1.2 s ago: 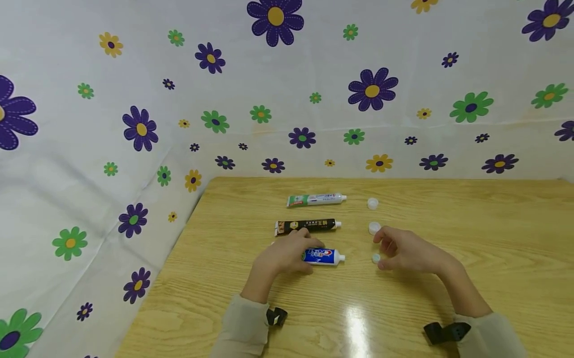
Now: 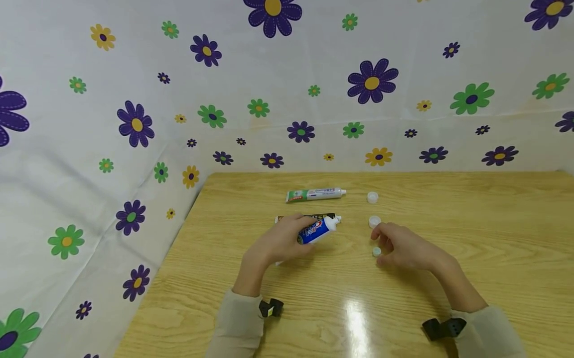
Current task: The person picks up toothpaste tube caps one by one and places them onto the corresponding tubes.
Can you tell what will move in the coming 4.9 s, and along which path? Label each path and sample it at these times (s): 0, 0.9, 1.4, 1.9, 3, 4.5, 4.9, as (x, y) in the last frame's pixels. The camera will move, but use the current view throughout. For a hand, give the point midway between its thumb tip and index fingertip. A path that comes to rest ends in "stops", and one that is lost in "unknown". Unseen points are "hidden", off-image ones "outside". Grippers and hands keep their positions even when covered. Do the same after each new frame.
blue toothpaste tube: (309, 235) (306, 231) (304, 231) (304, 230) (307, 231) (319, 231) (322, 235)
small white toothpaste cap: (377, 252) (378, 251) (379, 244) (383, 234) (383, 227) (379, 223) (371, 229)
right hand: (360, 246) (361, 250) (362, 244) (366, 235) (367, 230) (363, 226) (355, 231)

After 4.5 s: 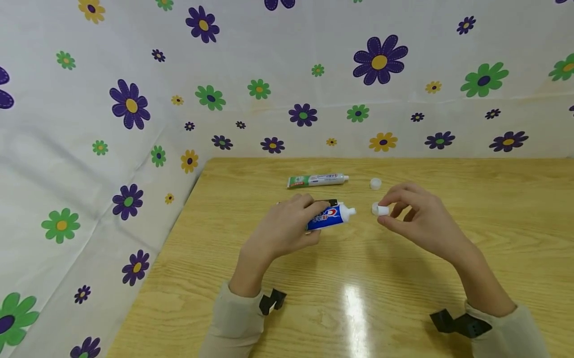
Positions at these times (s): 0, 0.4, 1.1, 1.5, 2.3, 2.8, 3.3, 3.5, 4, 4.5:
blue toothpaste tube: (321, 219) (325, 223) (326, 226) (326, 226) (325, 226) (324, 227) (323, 228) (324, 229) (325, 231) (327, 226)
small white toothpaste cap: (383, 211) (375, 217) (369, 219) (367, 221) (366, 222) (366, 222) (364, 224) (364, 224) (364, 227) (367, 221)
left hand: (313, 216) (318, 220) (321, 221) stops
right hand: (366, 214) (359, 219) (353, 221) (352, 222) (349, 223) (350, 224) (348, 226) (348, 226) (350, 226) (350, 222)

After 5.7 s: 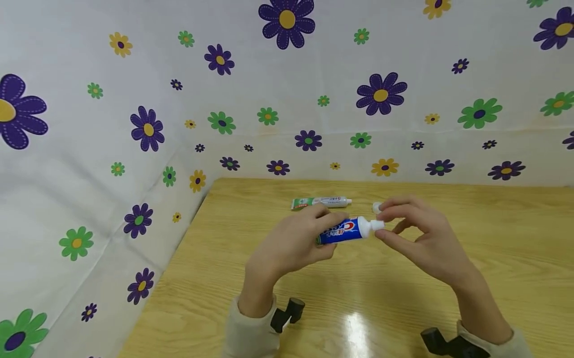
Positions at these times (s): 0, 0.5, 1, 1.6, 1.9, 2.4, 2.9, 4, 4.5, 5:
blue toothpaste tube: (333, 234) (335, 239) (337, 241) (341, 243) (343, 243) (343, 243) (335, 240) stops
left hand: (330, 230) (334, 234) (334, 237) (338, 238) (338, 239) (339, 239) (333, 237) stops

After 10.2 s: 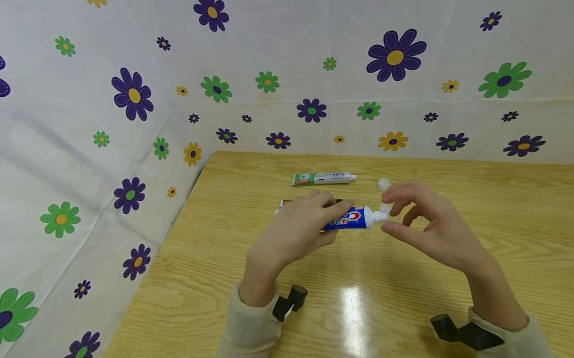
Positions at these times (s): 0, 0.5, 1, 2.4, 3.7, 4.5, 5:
right hand: (369, 213) (366, 220) (366, 220) (367, 212) (369, 213) (370, 201) (368, 207)

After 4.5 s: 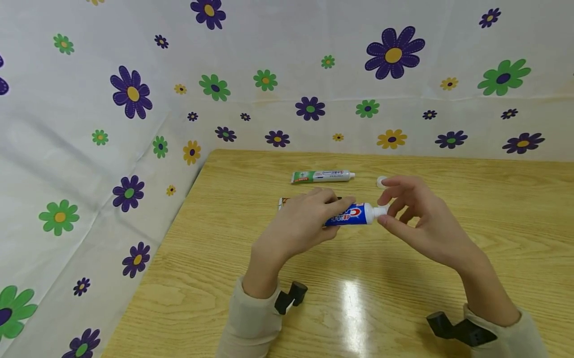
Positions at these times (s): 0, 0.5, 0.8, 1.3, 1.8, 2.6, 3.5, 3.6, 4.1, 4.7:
right hand: (367, 200) (365, 206) (364, 217) (365, 220) (364, 217) (364, 215) (364, 214) (363, 216) (364, 218) (360, 215)

